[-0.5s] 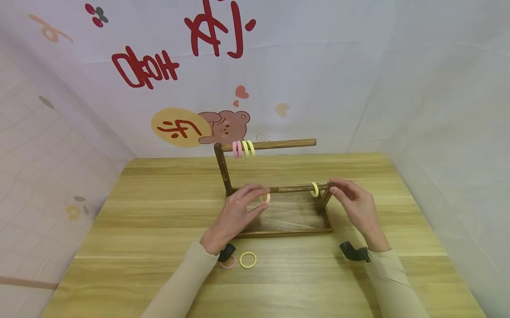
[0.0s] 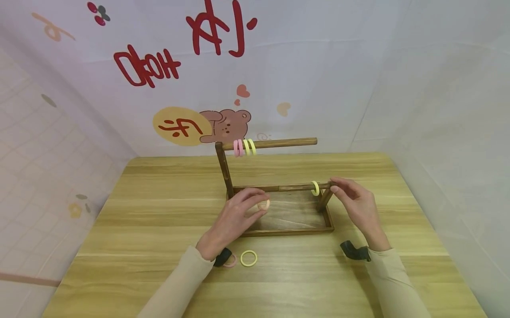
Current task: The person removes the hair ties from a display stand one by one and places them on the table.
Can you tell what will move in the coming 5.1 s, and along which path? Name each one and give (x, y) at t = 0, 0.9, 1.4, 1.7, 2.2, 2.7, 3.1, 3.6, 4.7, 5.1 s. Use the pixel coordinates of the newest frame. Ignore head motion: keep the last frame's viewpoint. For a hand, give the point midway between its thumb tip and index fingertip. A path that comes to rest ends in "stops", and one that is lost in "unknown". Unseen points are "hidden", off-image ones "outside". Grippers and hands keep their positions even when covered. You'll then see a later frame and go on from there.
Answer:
peach hair tie: (265, 205) (264, 232) (266, 245) (266, 250) (267, 257) stops
left hand: (269, 208) (268, 237) (269, 250) (270, 255) (272, 260) (273, 262) (273, 263) (274, 255) (294, 227) (305, 213)

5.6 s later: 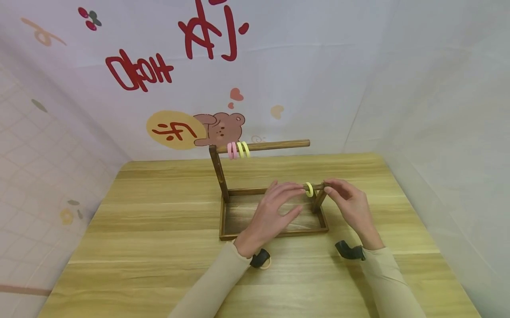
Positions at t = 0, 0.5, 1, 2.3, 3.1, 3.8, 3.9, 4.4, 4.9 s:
yellow hair tie: (309, 189) (309, 189) (309, 189) (309, 191) (305, 191) (299, 190) (299, 190) (292, 190) (285, 189)
left hand: (305, 202) (312, 192) (315, 192) (313, 191) (308, 192) (302, 192) (302, 192) (297, 191) (289, 191)

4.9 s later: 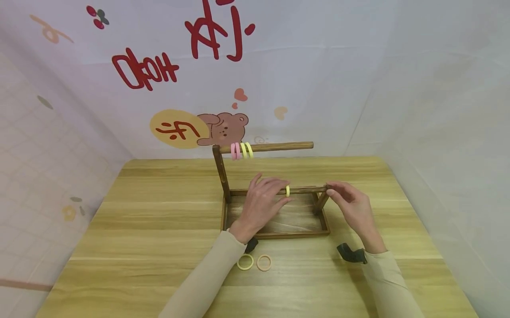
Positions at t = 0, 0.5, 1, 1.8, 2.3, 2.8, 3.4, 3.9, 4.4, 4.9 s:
yellow hair tie: (288, 191) (282, 191) (276, 193) (270, 197) (268, 203) (269, 212) (273, 223) (277, 233) (284, 242) (289, 251)
left hand: (292, 192) (286, 193) (280, 194) (273, 197) (273, 203) (273, 213) (278, 224) (282, 236) (287, 246) (291, 253)

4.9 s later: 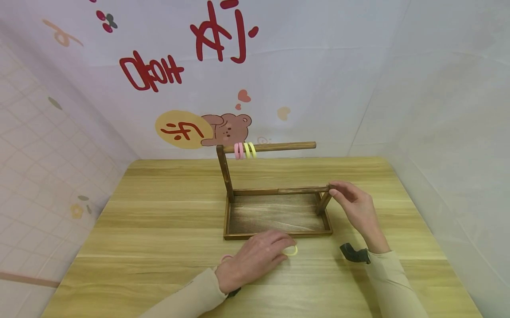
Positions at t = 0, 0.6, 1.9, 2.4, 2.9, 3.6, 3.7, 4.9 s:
yellow hair tie: (291, 250) (293, 259) (292, 265) stops
left hand: (293, 252) (296, 259) (294, 263) (295, 265) (287, 254) (258, 217) (254, 213) (221, 150)

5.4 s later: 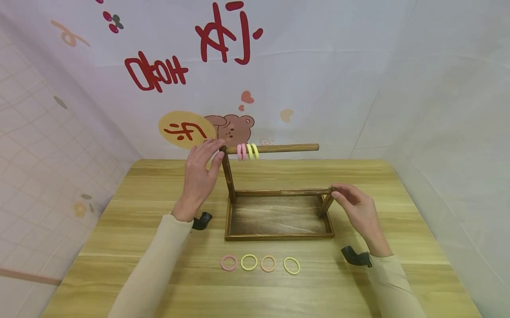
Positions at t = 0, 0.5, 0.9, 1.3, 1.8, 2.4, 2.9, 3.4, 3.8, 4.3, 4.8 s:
right hand: (334, 191) (335, 185) (321, 178) (300, 170) (277, 160) (257, 154) (253, 154) (252, 154) (253, 155) (254, 155) (260, 153)

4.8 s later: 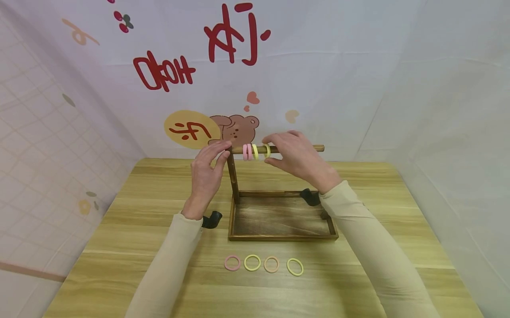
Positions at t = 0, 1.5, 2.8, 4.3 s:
yellow hair tie: (268, 151) (287, 149) (300, 148) (322, 147)
right hand: (265, 153) (284, 150) (297, 149) (320, 147)

